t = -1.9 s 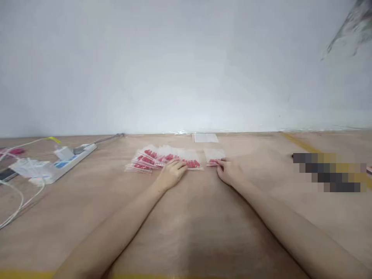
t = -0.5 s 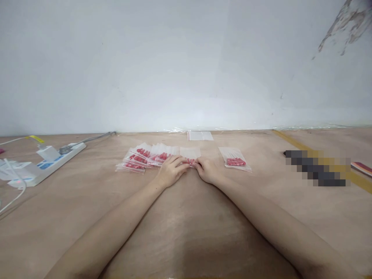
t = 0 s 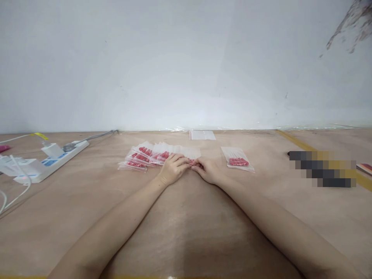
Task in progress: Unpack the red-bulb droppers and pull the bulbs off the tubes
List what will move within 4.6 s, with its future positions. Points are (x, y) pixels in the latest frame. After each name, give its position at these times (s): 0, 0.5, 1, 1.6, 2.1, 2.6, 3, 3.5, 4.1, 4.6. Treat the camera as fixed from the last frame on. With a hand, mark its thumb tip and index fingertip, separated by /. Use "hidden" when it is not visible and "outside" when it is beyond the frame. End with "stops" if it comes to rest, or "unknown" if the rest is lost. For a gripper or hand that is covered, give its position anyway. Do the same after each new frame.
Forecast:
clear zip bag of red-bulb droppers: (191, 157) (191, 157) (197, 163) (198, 167) (189, 167) (184, 170) stops
red-bulb dropper: hidden hidden hidden hidden hidden hidden hidden (196, 169) (197, 161) (208, 159)
left hand: (189, 165)/(190, 167) (189, 166)/(192, 168) (188, 172)/(194, 158) (185, 171)/(182, 168) (176, 172)/(176, 161) (177, 174)/(179, 165) (176, 175)/(178, 169) (176, 175)/(177, 169) (174, 173)/(175, 170) (172, 173)/(173, 169)
right hand: (193, 167)/(192, 168) (193, 164)/(193, 166) (207, 162)/(203, 164) (206, 163)/(207, 167) (196, 176)/(193, 169) (192, 174)/(190, 169) (191, 175)/(192, 170) (195, 178)/(193, 172) (203, 159)/(202, 158) (207, 164)/(206, 161)

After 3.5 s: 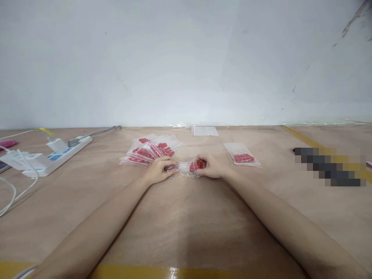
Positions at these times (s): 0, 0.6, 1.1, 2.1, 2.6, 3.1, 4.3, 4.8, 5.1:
clear zip bag of red-bulb droppers: (187, 167) (187, 166) (187, 165) (190, 172) (189, 175) (191, 175) (192, 175) (193, 179) (193, 179)
red-bulb dropper: (198, 164) (199, 156) (210, 154) (200, 157) stops
bunch of red-bulb droppers: hidden hidden hidden hidden (194, 175) (199, 171) (210, 159) stops
red-bulb dropper: hidden hidden hidden hidden hidden hidden hidden (198, 170) (213, 158)
left hand: (178, 170)/(179, 164) (176, 168)/(177, 165) (174, 168)/(175, 164) (178, 174)/(182, 167) (181, 177)/(184, 167) (182, 178)/(185, 168) (186, 175)/(193, 167) (187, 183)/(193, 169) (187, 181)/(192, 168)
right hand: (197, 173)/(195, 168) (205, 154)/(204, 153) (209, 159)/(208, 156) (198, 177)/(194, 168) (195, 182)/(197, 176) (200, 176)/(200, 172) (212, 165)/(207, 159) (198, 174)/(198, 173) (214, 159)/(217, 157)

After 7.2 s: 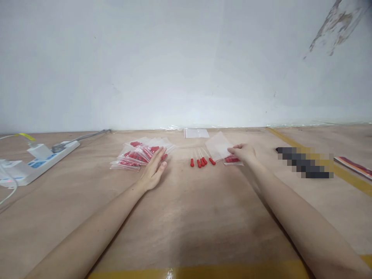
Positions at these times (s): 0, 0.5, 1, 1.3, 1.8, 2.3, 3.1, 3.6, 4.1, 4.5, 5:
clear zip bag of red-bulb droppers: (232, 159) (234, 159) (220, 139) (184, 173) (163, 163) (165, 167) (171, 182) stops
clear zip bag of red-bulb droppers: (209, 162) (221, 151) (221, 151) (221, 151) (229, 152) stops
left hand: (166, 163)/(166, 149) (169, 166)/(170, 152) (170, 161)/(168, 148) (173, 161)/(168, 151) (157, 158)/(155, 153) (178, 175)/(178, 164) (179, 170)/(187, 172) (182, 174)/(185, 175) (180, 172)/(183, 175) (181, 174)/(186, 174) (176, 170)/(181, 172)

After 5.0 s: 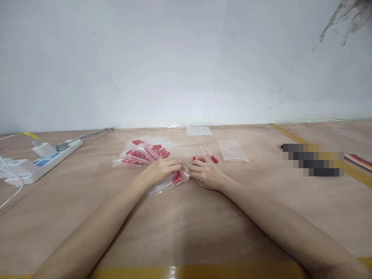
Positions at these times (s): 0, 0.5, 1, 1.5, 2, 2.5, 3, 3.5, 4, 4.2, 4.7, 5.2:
pair of red-bulb droppers: hidden hidden hidden (183, 176) (205, 153) (219, 153) (218, 157) stops
bunch of red-bulb droppers: hidden hidden hidden hidden hidden hidden hidden hidden hidden (175, 179) (179, 179) (185, 173)
left hand: (177, 168)/(183, 170) (178, 192)/(180, 166) (177, 188)/(180, 166) (177, 188)/(179, 168) (172, 185)/(174, 167) (170, 184)/(171, 168) (170, 184)/(171, 167) (170, 178)/(176, 169) (169, 178)/(175, 168) (170, 179)/(176, 168) stops
right hand: (191, 173)/(191, 176) (192, 175)/(188, 178) (182, 174)/(181, 176) (178, 182)/(178, 176) (210, 153)/(208, 152) (219, 156)/(218, 156) (218, 162)/(218, 155) (186, 175)/(183, 175) (183, 176)/(179, 173) (178, 186)/(175, 178) (180, 190)/(179, 182) (188, 168)/(189, 167)

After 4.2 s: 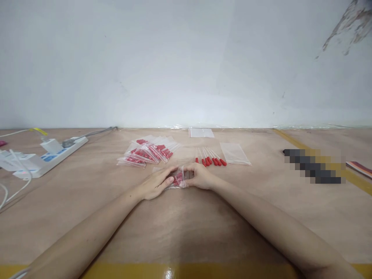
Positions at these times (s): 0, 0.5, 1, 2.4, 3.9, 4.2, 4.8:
clear zip bag of red-bulb droppers: (176, 178) (176, 180) (179, 178) (177, 177) (235, 153) (241, 153) (241, 153)
clear zip bag of red-bulb droppers: (165, 149) (165, 149) (165, 149) (165, 149) (164, 149) (166, 150) (176, 174)
bunch of red-bulb droppers: (178, 179) (182, 179) (188, 173) (192, 157) stops
left hand: (173, 179)/(179, 168) (174, 181)/(178, 167) (172, 181)/(177, 166) (174, 185)/(180, 170) (162, 149)/(162, 145) (163, 152)/(162, 149) (178, 177)/(173, 171)
right hand: (181, 185)/(178, 178) (183, 190)/(182, 182) (191, 168)/(192, 168) (191, 178)/(185, 170) (240, 159)/(236, 157) (203, 165)/(201, 166) (189, 179)/(186, 179)

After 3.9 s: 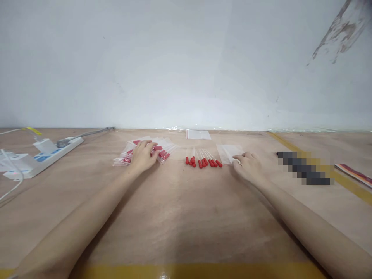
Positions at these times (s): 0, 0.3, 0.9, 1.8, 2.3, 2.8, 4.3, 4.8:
clear zip bag of red-bulb droppers: (161, 150) (162, 151) (172, 175) (174, 170) (175, 169) (175, 169) (179, 183) (177, 179)
left hand: (159, 150)/(158, 146) (160, 153)/(159, 150) (174, 178)/(170, 172) (181, 178)/(180, 183) (179, 177)/(179, 183) (183, 178)/(181, 182) (178, 190)/(182, 173) (175, 187)/(177, 171)
right hand: (236, 160)/(231, 159) (199, 166)/(197, 167) (185, 180)/(182, 180) (190, 176)/(187, 177) (189, 176)/(187, 178) (187, 176)/(186, 177) (188, 180)/(184, 177) (183, 182)/(181, 176)

